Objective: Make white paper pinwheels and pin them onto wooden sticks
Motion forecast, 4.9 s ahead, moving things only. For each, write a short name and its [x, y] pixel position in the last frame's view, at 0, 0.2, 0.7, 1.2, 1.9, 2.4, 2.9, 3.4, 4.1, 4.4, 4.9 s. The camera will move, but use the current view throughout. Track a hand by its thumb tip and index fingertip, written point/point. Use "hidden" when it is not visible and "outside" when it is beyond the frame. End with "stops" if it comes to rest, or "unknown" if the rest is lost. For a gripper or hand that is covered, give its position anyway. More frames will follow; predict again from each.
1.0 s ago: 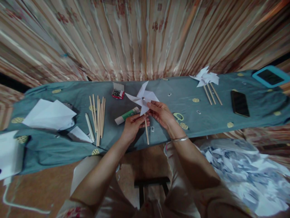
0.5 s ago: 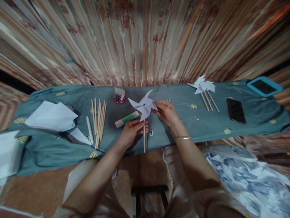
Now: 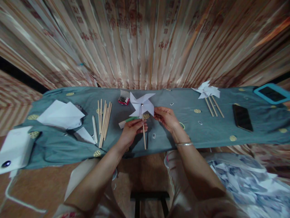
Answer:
white paper pinwheel on a wooden stick: [142, 108] [142, 107] [142, 107] [130, 101] [131, 99] [148, 109] [146, 107] [145, 107] [146, 108] [146, 109] [144, 108]
left hand: [147, 122]/[147, 121] [146, 121]/[146, 121] [146, 121]/[145, 120] [138, 115]/[138, 115] [139, 118]/[138, 116] [146, 129]/[147, 127] [145, 127]/[145, 124] stops
right hand: [153, 108]/[155, 112] [152, 108]/[153, 112] [147, 113]/[148, 114] [141, 119]/[142, 122] [137, 129]/[138, 130] [162, 101]/[157, 104] [153, 109]/[153, 107] [152, 111]/[151, 108] [156, 105]/[156, 109] [165, 99]/[166, 100] [157, 103]/[159, 106]

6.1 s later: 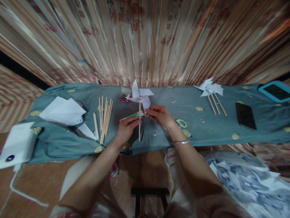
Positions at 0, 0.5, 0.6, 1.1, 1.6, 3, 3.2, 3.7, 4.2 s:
white paper pinwheel on a wooden stick: [140, 101] [142, 101] [142, 102] [138, 103] [135, 112] [137, 109] [137, 108] [138, 108] [140, 109]
left hand: [142, 120]/[142, 117] [144, 121]/[144, 118] [144, 121]/[144, 118] [142, 122]/[141, 120] [135, 134]/[134, 131] [139, 128]/[138, 127] [140, 128]/[139, 126] [140, 128]/[139, 125] [141, 129]/[140, 127]
right hand: [144, 111]/[147, 114] [140, 113]/[143, 116] [140, 113]/[142, 117] [157, 100]/[157, 108] [154, 105]/[154, 107] [142, 113]/[145, 119] [140, 116]/[142, 119] [139, 120]/[141, 126] [152, 105]/[154, 110]

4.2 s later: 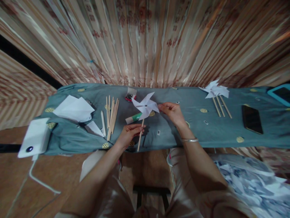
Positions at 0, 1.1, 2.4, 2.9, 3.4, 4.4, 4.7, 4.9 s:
right hand: [157, 105]/[159, 110] [143, 116]/[147, 119] [153, 108]/[155, 110] [150, 111]/[153, 113] [148, 113]/[152, 116] [139, 118]/[142, 119] stops

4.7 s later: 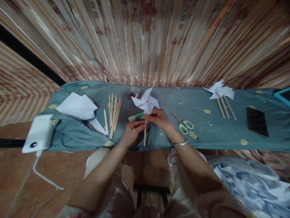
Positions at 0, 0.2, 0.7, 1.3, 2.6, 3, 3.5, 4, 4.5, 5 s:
white paper pinwheel on a wooden stick: [147, 105] [147, 105] [134, 101] [182, 85] [212, 90] [213, 92] stops
square sheet of white paper: [82, 106] [82, 106] [82, 106] [82, 106] [82, 106] [82, 106] [82, 106] [82, 107] [81, 108] [131, 110]
left hand: [149, 125]/[148, 123] [149, 125]/[149, 122] [142, 120]/[142, 117] [147, 122]/[146, 118] [150, 122]/[147, 120] [144, 124]/[142, 122] [113, 121]/[113, 119] [105, 120]/[99, 112] [105, 117]/[94, 108] [137, 133]/[137, 119]
right hand: [141, 118]/[145, 120] [142, 117]/[146, 120] [137, 132]/[142, 132] [177, 112]/[181, 117] [214, 107]/[221, 107] [181, 114]/[182, 116] [149, 124]/[148, 125] [148, 124]/[148, 126] [150, 125]/[150, 127] [159, 121]/[156, 121]

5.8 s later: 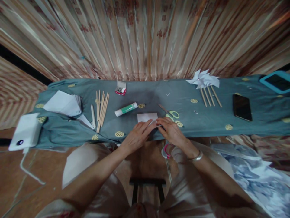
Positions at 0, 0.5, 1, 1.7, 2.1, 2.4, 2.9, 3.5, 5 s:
left hand: [147, 134]/[155, 124] [142, 128]/[145, 128] [145, 128]/[148, 121] [147, 139]/[152, 129] [146, 138]/[152, 128] [145, 138]/[152, 128] [145, 138]/[150, 129] [131, 140]/[136, 132] [145, 128]/[150, 117]
right hand: [160, 126]/[155, 126] [157, 129]/[155, 125] [155, 120]/[154, 122] [152, 119]/[152, 120] [152, 118]/[153, 120] [152, 118]/[152, 119] [152, 122]/[153, 113] [165, 121]/[162, 115] [149, 128]/[147, 123]

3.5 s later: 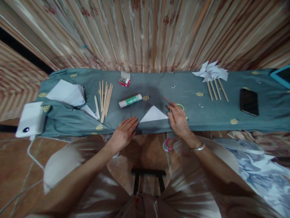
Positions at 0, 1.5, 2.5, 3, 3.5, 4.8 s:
left hand: [134, 131]/[139, 123] [150, 118]/[156, 107] [142, 124]/[143, 124] [140, 119]/[140, 122] [147, 131]/[152, 120] [148, 130]/[152, 117]
right hand: [169, 113]/[166, 107] [154, 119]/[151, 114] [157, 122]/[155, 123] [154, 112]/[154, 115] stops

